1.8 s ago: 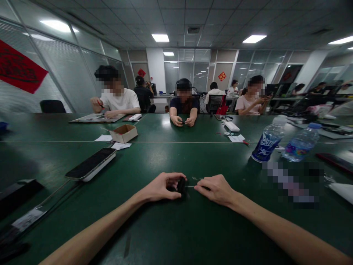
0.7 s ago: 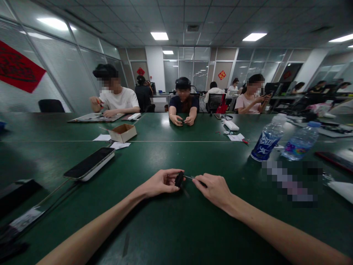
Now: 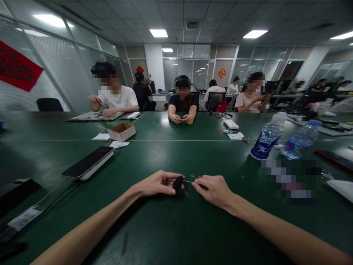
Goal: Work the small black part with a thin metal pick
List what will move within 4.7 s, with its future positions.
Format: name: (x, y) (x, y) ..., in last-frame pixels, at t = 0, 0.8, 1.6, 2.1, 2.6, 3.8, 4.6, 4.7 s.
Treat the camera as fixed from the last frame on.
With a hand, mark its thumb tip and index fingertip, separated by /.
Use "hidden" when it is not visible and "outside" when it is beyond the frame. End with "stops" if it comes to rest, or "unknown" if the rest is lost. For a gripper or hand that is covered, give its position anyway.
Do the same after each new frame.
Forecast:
small black plastic part: (178, 183) (178, 187) (180, 190) (180, 192) (181, 192) (180, 183) stops
left hand: (176, 194)/(185, 177) (175, 198)/(187, 184) (179, 192)/(190, 192) (177, 195)/(191, 189) (177, 196)/(191, 185) (181, 193)/(186, 177) (176, 179)/(186, 181) (176, 175)/(186, 182)
right hand: (196, 185)/(196, 186) (196, 188)/(197, 189) (199, 190)/(200, 192) (199, 191)/(200, 193) (200, 190)/(201, 193) (197, 184)/(197, 186) stops

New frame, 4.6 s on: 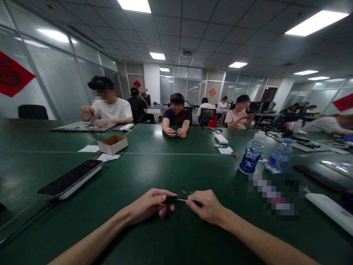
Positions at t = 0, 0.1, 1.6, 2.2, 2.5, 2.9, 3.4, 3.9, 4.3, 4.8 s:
small black plastic part: (170, 199) (170, 199) (170, 193) (169, 191) (168, 190) (170, 191) stops
thin metal pick with black handle: (191, 202) (189, 203) (188, 195) stops
left hand: (168, 195)/(178, 197) (168, 191)/(177, 198) (168, 190)/(173, 182) (170, 199)/(174, 182) (170, 197)/(174, 181) (170, 199)/(174, 182) (170, 196)/(174, 185) (170, 203)/(175, 186) stops
right hand: (189, 206)/(188, 206) (189, 205)/(188, 205) (189, 201)/(185, 192) (189, 198)/(185, 193) (189, 198)/(186, 193) (190, 198)/(186, 194) stops

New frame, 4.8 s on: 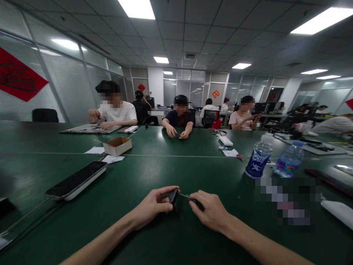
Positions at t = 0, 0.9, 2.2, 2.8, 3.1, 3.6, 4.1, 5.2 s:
small black plastic part: (174, 197) (175, 197) (174, 201) (175, 209) (174, 200) (173, 198) (174, 197) (174, 202)
thin metal pick with black handle: (192, 199) (193, 200) (194, 204) (193, 219) (193, 204) (193, 200) (193, 200) (193, 204)
left hand: (174, 208)/(179, 187) (174, 206)/(179, 188) (172, 210)/(181, 192) (169, 214)/(183, 200) (172, 209)/(181, 192) (172, 205)/(180, 190) (174, 205)/(181, 189) (171, 212)/(181, 193)
right hand: (193, 204)/(190, 201) (193, 204)/(191, 201) (194, 206)/(193, 208) (195, 221)/(194, 221) (193, 206)/(192, 208) (193, 202)/(192, 204) (193, 202)/(191, 203) (193, 205)/(192, 208)

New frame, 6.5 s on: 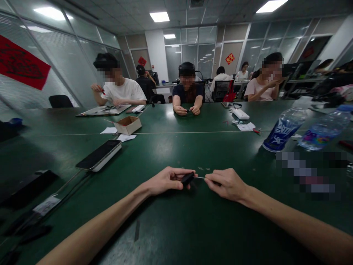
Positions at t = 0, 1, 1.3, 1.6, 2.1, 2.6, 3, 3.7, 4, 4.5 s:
small black plastic part: (188, 179) (186, 171) (185, 169) (185, 169) (187, 171) (188, 168) (188, 168) (187, 179) (186, 181) (187, 173)
thin metal pick with black handle: (208, 180) (206, 174) (205, 173) (204, 172) (205, 174) (206, 172) (206, 172) (208, 182) (207, 182) (208, 178)
left hand: (185, 188)/(195, 172) (184, 178)/(193, 163) (184, 175)/(192, 162) (186, 176)/(191, 161) (187, 178)/(192, 164) (189, 178)/(192, 163) (189, 177)/(192, 162) (183, 184)/(192, 175) (182, 183)/(192, 176) (182, 176)/(191, 168)
right hand: (209, 182)/(206, 182) (208, 177)/(204, 174) (207, 177)/(202, 172) (207, 177)/(201, 169) (208, 179)/(202, 172) (208, 176)/(203, 170) (208, 177)/(203, 171) (210, 185)/(205, 182) (211, 185)/(204, 182) (211, 180)/(205, 178)

